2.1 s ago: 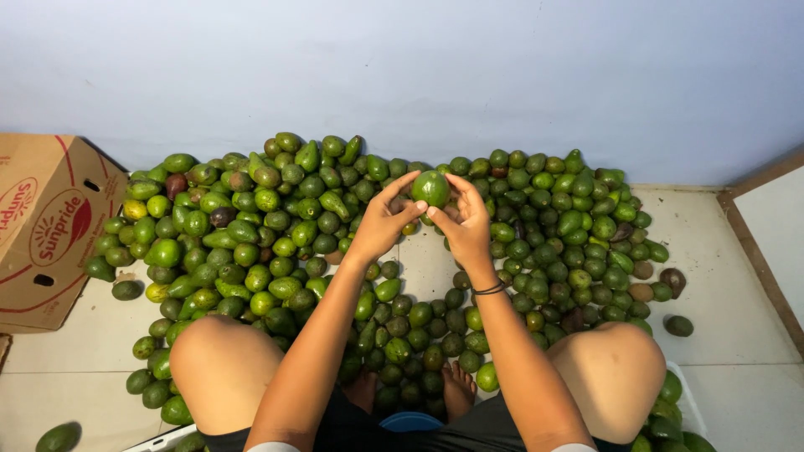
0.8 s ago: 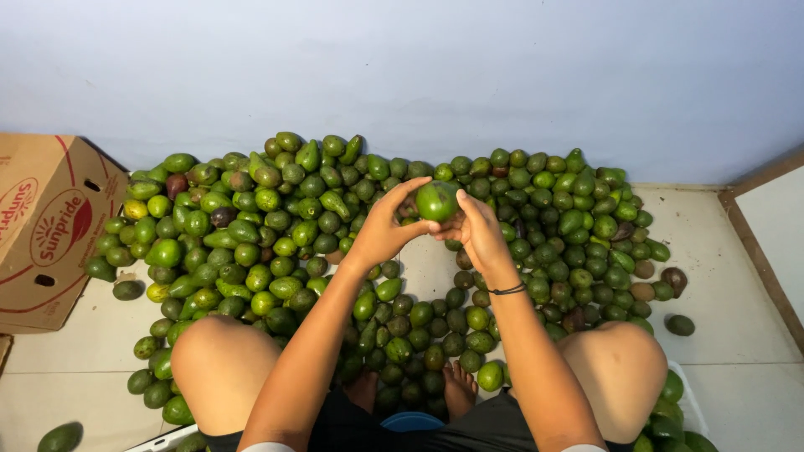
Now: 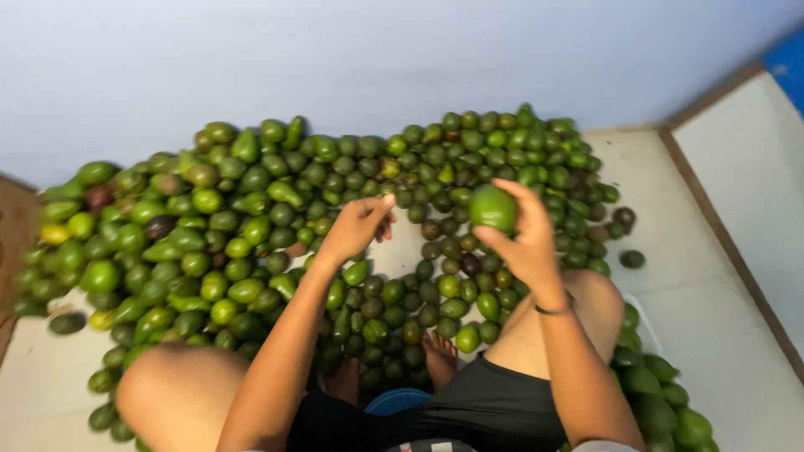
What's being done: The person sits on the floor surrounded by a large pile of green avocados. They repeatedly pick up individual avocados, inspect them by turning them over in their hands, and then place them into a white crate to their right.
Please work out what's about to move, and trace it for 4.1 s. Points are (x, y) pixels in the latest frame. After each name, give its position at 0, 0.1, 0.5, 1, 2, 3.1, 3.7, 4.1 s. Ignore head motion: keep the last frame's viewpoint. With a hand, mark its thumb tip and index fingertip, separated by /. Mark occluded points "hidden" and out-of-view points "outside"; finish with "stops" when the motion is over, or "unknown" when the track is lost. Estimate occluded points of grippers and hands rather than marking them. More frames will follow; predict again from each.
round green avocado: (492, 210) (589, 243) (682, 425) (704, 443) hidden hidden hidden hidden
elongated green avocado: (528, 180) (528, 180) (528, 180) (528, 180) (535, 172) (467, 142) (389, 190) (390, 194)
left hand: (395, 199)/(396, 227) (404, 220)/(401, 241) (421, 296)/(405, 300) (408, 297)/(398, 291) (383, 292)/(377, 291) (440, 184)/(440, 173) (394, 204)/(376, 174) (391, 215)/(377, 176)
right hand: (479, 234)/(501, 186) (572, 255)/(607, 224) (655, 429)/(701, 411) (690, 420)/(715, 451) (534, 174)/(549, 171) (463, 165)/(494, 131) (408, 203)/(415, 161) (389, 217)/(397, 170)

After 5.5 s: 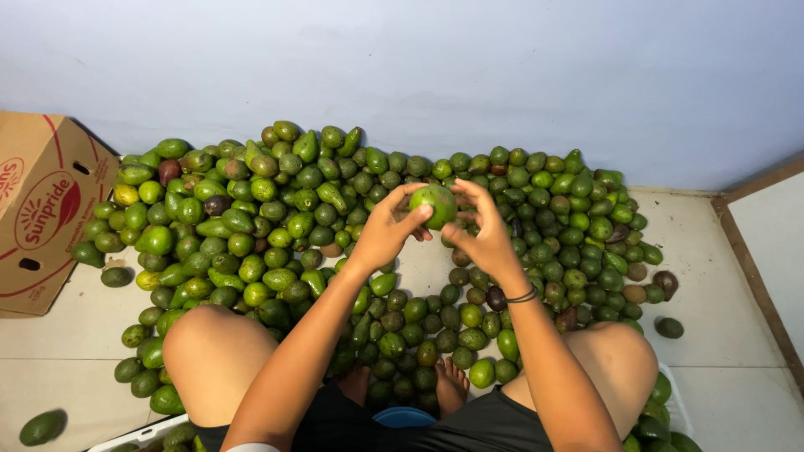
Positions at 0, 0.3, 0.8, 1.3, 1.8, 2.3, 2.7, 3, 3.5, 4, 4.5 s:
elongated green avocado: (432, 206) (444, 214) (445, 224) (444, 206) (458, 202) (436, 195) (452, 207) (444, 213) (508, 238) outside outside
left hand: (432, 210)/(428, 188) (437, 202)/(427, 214) (439, 244)/(460, 194) (465, 220)/(438, 188) (455, 244)/(463, 188) (410, 179)/(438, 190) (443, 216)/(429, 187) (447, 220)/(437, 199) (439, 222)/(442, 225) (402, 256)/(385, 268) (394, 269)/(386, 277)
right hand: (440, 225)/(455, 183) (428, 240)/(449, 186) (450, 208)/(449, 196) (432, 224)/(464, 186) (470, 207)/(458, 190) (447, 221)/(465, 191) (441, 223)/(463, 188) (438, 223)/(455, 195) (491, 257)/(521, 222) outside outside

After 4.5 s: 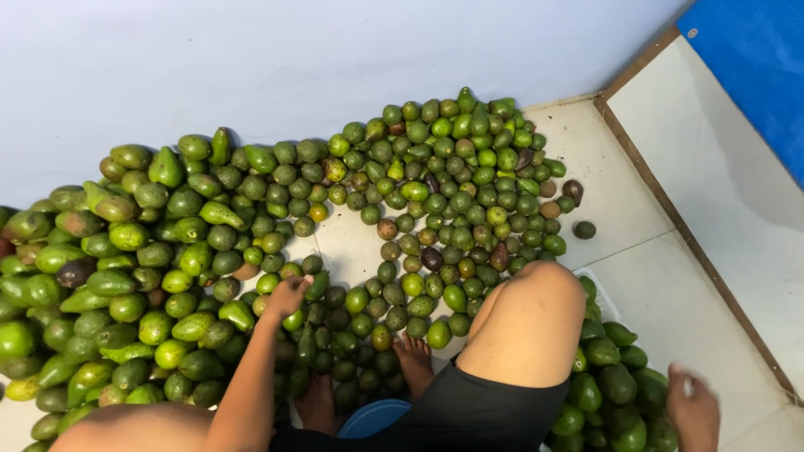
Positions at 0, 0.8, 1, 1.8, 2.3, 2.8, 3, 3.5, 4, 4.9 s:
dark green rough avocado: hidden (434, 139) (427, 128) (339, 117) (315, 237) (310, 243) (313, 230) (311, 239) (314, 240) (319, 239)
left hand: (312, 276)/(308, 284) (331, 274)/(329, 275) (332, 280)/(330, 281) (311, 155)/(302, 131) (313, 264)/(300, 216) (284, 228)/(302, 247) (289, 249)/(278, 226) (331, 267)/(293, 212) (315, 252)/(306, 223) (335, 259)/(302, 214)
right hand: (673, 360)/(679, 372) (423, 155)/(433, 136) (406, 137)/(420, 120) (334, 142)/(343, 94) (318, 253)/(314, 208) (314, 271)/(304, 220) (320, 256)/(321, 197) (339, 219)/(302, 223) (317, 273)/(325, 212) (340, 211)/(331, 240)

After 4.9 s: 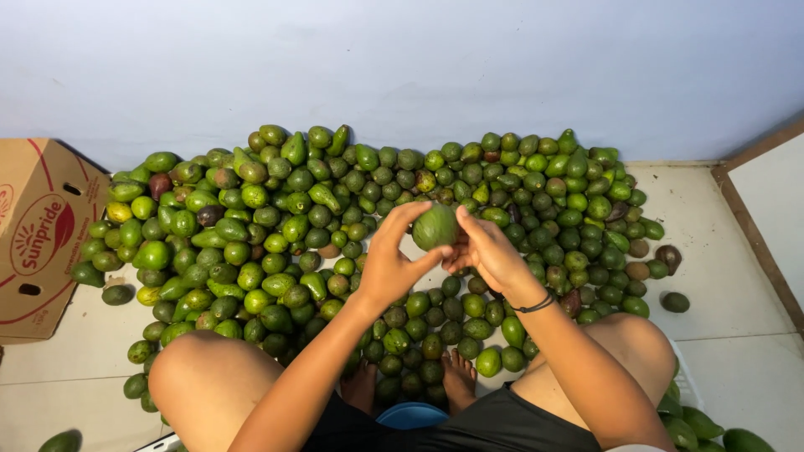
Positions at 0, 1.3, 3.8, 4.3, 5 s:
brownish green avocado: hidden hidden (363, 208) (398, 194) (434, 206)
left hand: (447, 246)/(431, 201) (418, 210)/(424, 208) unknown
right hand: (457, 208)/(439, 234) (428, 242)/(441, 193) (356, 216)/(359, 198) (397, 216)/(395, 175) (435, 227)/(448, 192)

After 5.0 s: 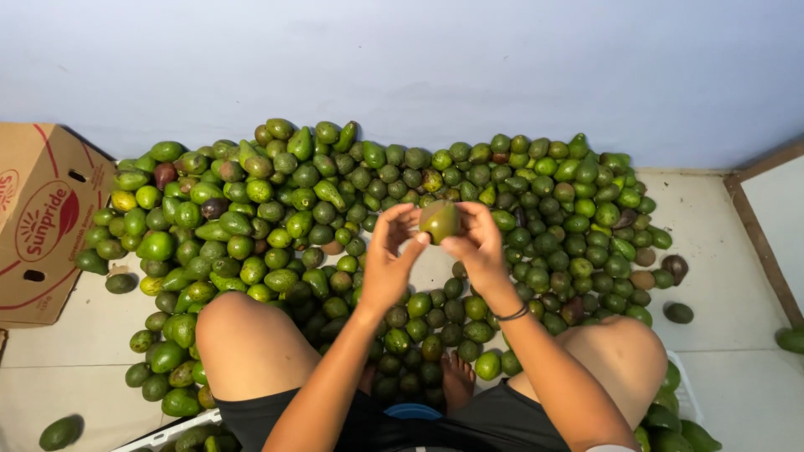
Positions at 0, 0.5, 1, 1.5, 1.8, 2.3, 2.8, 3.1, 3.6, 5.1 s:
brownish green avocado: (440, 221) (426, 227) (441, 238) (439, 233) (440, 228) (181, 382) outside outside hidden hidden
glossy bright green avocado: (364, 300) (364, 300) (364, 300) (364, 300) (364, 300) (364, 300) (364, 300) (359, 300) (376, 223) (436, 184)
left hand: (432, 238)/(415, 206) (412, 220)/(421, 224) (449, 267)/(438, 210) (424, 231)/(428, 238) (437, 247)/(429, 210) (191, 390)/(166, 363) outside outside (310, 247)/(301, 222) (430, 202)/(430, 173)
right hand: (439, 243)/(455, 206) (435, 251)/(455, 201) (450, 227)/(437, 215) (433, 256)/(444, 212) (443, 249)/(453, 212) (427, 233)/(425, 220) (368, 298)/(373, 281) (346, 313)/(353, 293) (364, 251)/(392, 201) (446, 209)/(462, 170)

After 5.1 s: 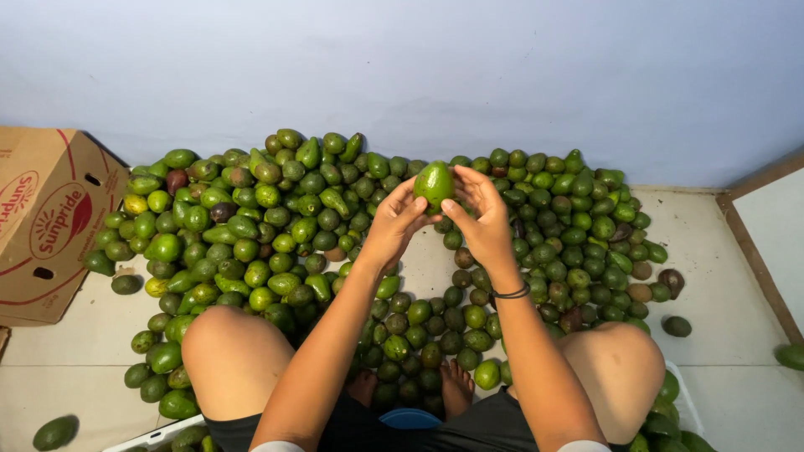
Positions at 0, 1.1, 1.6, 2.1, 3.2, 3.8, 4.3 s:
glossy bright green avocado: (433, 186) (426, 184) (432, 193) (435, 194) (433, 203) (573, 250) outside
left hand: (428, 197)/(428, 172) (431, 210)/(407, 185) (418, 203)/(414, 182) (420, 205)/(417, 186) (443, 212)/(421, 188) (407, 221)/(403, 212) (382, 289)/(375, 282)
right hand: (442, 204)/(457, 169) (419, 204)/(446, 170) (441, 191)/(445, 176) (438, 200)/(448, 177) (422, 216)/(449, 192) (549, 264)/(603, 235) outside

